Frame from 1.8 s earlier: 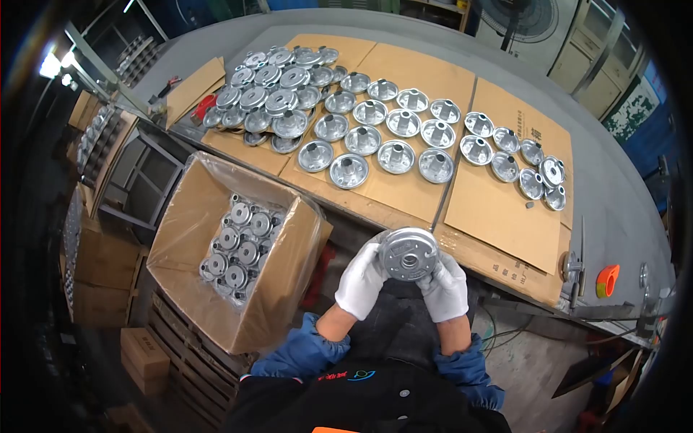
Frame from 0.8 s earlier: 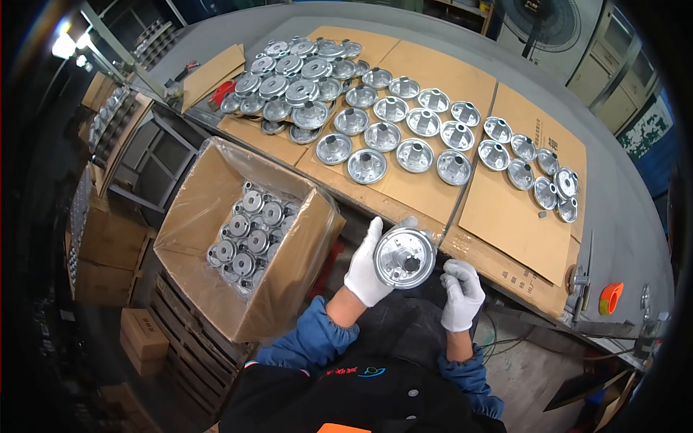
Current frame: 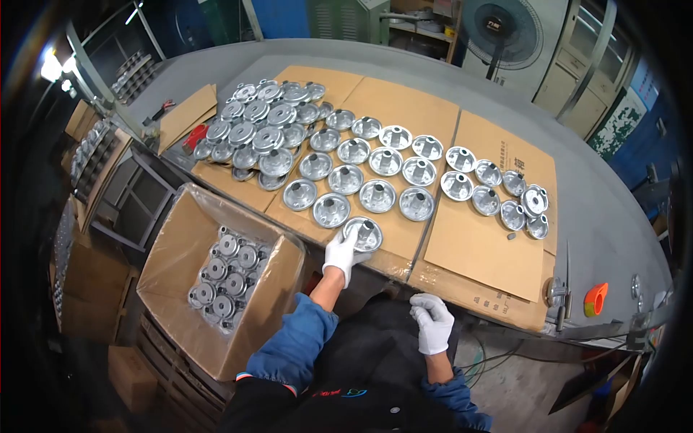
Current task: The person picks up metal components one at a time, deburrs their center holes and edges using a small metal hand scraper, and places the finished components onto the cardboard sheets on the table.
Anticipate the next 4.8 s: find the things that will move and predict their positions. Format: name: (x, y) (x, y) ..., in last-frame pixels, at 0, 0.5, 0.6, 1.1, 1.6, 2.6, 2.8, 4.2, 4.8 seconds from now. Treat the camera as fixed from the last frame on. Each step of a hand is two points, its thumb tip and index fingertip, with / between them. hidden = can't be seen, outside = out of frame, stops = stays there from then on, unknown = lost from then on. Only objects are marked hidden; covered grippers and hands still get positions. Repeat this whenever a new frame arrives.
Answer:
round silver metal component: (362, 235) (367, 225) (370, 223) (366, 217) stops
round silver metal component: (456, 186) (456, 186) (456, 186) (456, 186) (457, 188) (402, 288) (402, 291) (427, 253) (426, 258)
left hand: (354, 228)/(359, 226) (365, 242)/(345, 220) (367, 241)/(344, 218) (369, 234)/(351, 217) (365, 274)/(359, 257) (371, 276)/(390, 278) (371, 279)/(390, 282) (413, 229)/(419, 233) (407, 236)/(416, 247)
right hand: (416, 310)/(414, 304) (429, 293)/(425, 287) (426, 281)/(421, 277) (410, 234)/(414, 215) (458, 205)/(457, 205) (429, 293)/(420, 294) (429, 296)/(420, 296) (521, 246)/(521, 237) (510, 241)/(512, 238)

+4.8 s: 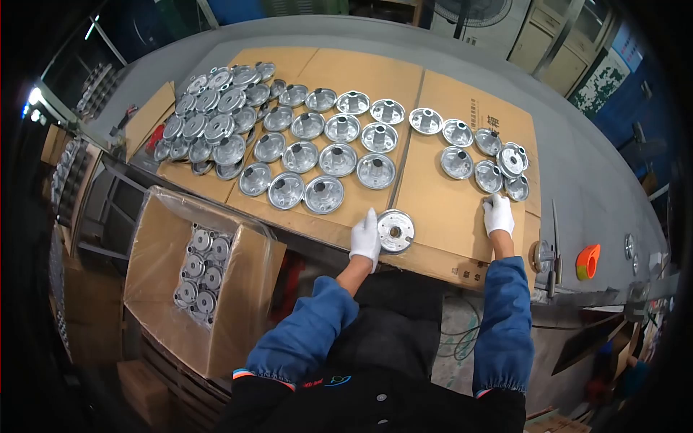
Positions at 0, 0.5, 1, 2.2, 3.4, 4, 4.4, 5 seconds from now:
small gray deburring piece: (488, 200) (419, 235) (400, 233) (401, 227) (403, 229) (407, 231) (405, 226) (400, 231)
right hand: (487, 205)/(490, 201) (419, 242)/(424, 229) (401, 242)/(405, 234) (405, 235)/(407, 224) (408, 235)/(412, 225) (408, 237)/(411, 229) (411, 229)/(410, 219) (397, 237)/(391, 229)

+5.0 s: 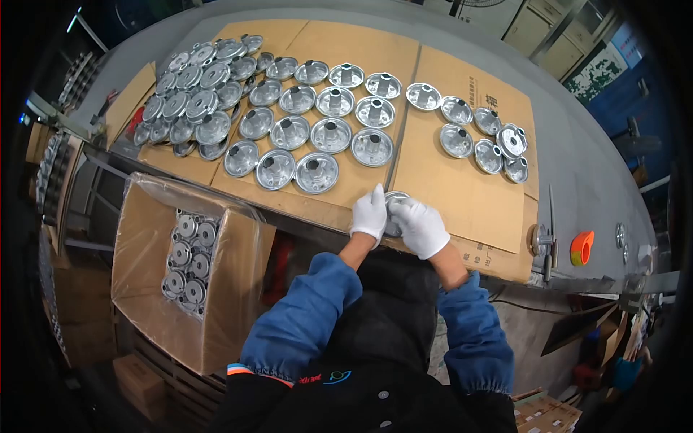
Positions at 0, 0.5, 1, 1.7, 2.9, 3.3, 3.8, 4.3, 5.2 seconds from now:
right hand: (397, 218)/(391, 210) (388, 228)/(393, 221) (392, 216)/(396, 212) (395, 210)/(400, 206) (409, 214)/(410, 208) (411, 208)/(411, 204) (402, 233)/(407, 228) (388, 228)/(393, 224) (380, 246)/(383, 241)

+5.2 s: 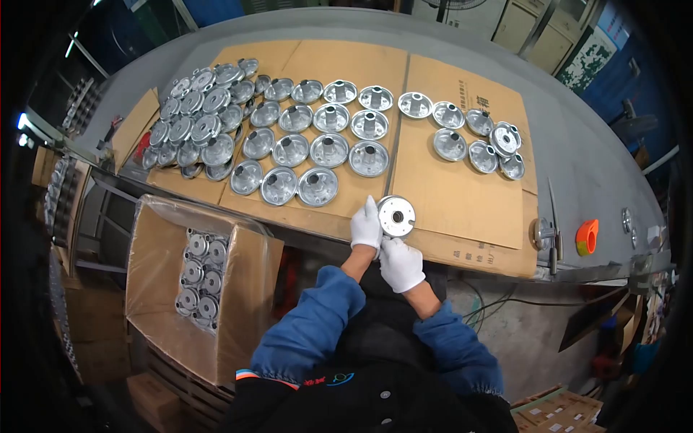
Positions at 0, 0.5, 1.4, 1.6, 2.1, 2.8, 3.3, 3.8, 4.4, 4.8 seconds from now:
round silver metal component: (395, 215) (398, 217) (388, 226) (372, 230) (326, 265) (327, 301) (334, 304) (332, 304) (332, 301) (328, 300)
flat metal hand scraper: (553, 252) (553, 252) (558, 240) (552, 244) (502, 256) (357, 316) (352, 313) (347, 314) (342, 312) (339, 314)
left hand: (370, 198)/(379, 211) (373, 201)/(382, 215) (367, 208)/(377, 208) (339, 204)/(376, 205) (293, 242)/(312, 241) (300, 277)/(314, 278) (307, 278)/(319, 280) (307, 277)/(319, 279) (306, 276)/(317, 276) (301, 275)/(313, 277)
right hand: (382, 251)/(384, 247) (393, 228)/(396, 222) (558, 249)/(563, 244) (553, 258)/(553, 256) (495, 280)/(503, 262) (381, 333)/(365, 316) (375, 336)/(356, 314) (375, 336)/(353, 313) (374, 335)/(350, 310) (370, 332)/(347, 309)

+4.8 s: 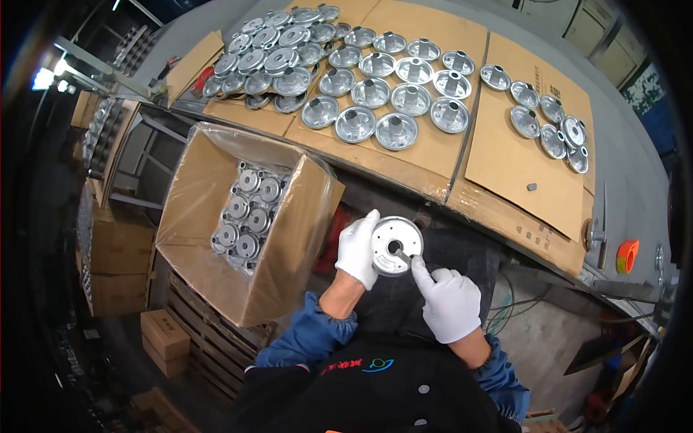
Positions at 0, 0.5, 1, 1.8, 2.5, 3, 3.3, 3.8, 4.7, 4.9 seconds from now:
round silver metal component: (395, 246) (398, 246) (402, 244) (388, 231) (375, 223) (388, 244) (381, 227) (391, 229) stops
flat metal hand scraper: (408, 261) (406, 251) (408, 241) (391, 232) (416, 212) (430, 211) (422, 212) (402, 249) (403, 233) (401, 238)
left hand: (372, 213)/(384, 218) (374, 212)/(386, 219) (376, 213)/(388, 217) (346, 212)/(363, 212) (330, 216)/(350, 205) (364, 202)/(387, 212) (350, 197)/(373, 203) (358, 200)/(378, 210) (361, 206)/(380, 212) (354, 204)/(377, 209)
right hand: (435, 288)/(418, 256) (432, 281)/(416, 248) (430, 273)/(415, 243) (414, 261)/(400, 230) (412, 232)/(426, 196) (402, 240)/(404, 207) (425, 237)/(430, 193) (431, 268)/(416, 240) (430, 260)/(414, 227) (427, 261)/(408, 230)

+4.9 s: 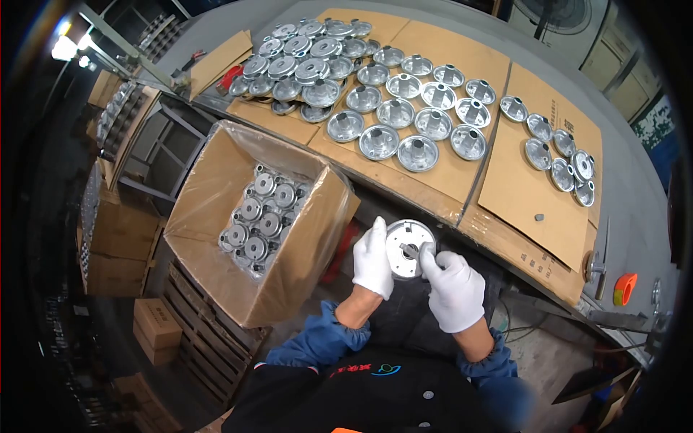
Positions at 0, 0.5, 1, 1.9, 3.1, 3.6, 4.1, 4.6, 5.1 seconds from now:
round silver metal component: (409, 249) (401, 243) (399, 242) (409, 261) (403, 243) (397, 238) stops
flat metal hand scraper: (417, 255) (411, 253) (408, 253) (458, 242) (417, 260) (410, 255) (409, 246) stops
left hand: (375, 219)/(396, 226) (362, 221)/(385, 225) (360, 222)/(384, 225) (391, 224)/(414, 238) (369, 217)/(390, 221) (357, 220)/(382, 221) stops
right hand: (438, 279)/(425, 248) (432, 276)/(419, 245) (429, 278)/(416, 247) (432, 260)/(429, 235) (439, 281)/(426, 247) (434, 283)/(422, 243) (431, 274)/(423, 233) (429, 270)/(420, 230) (434, 267)/(422, 230)

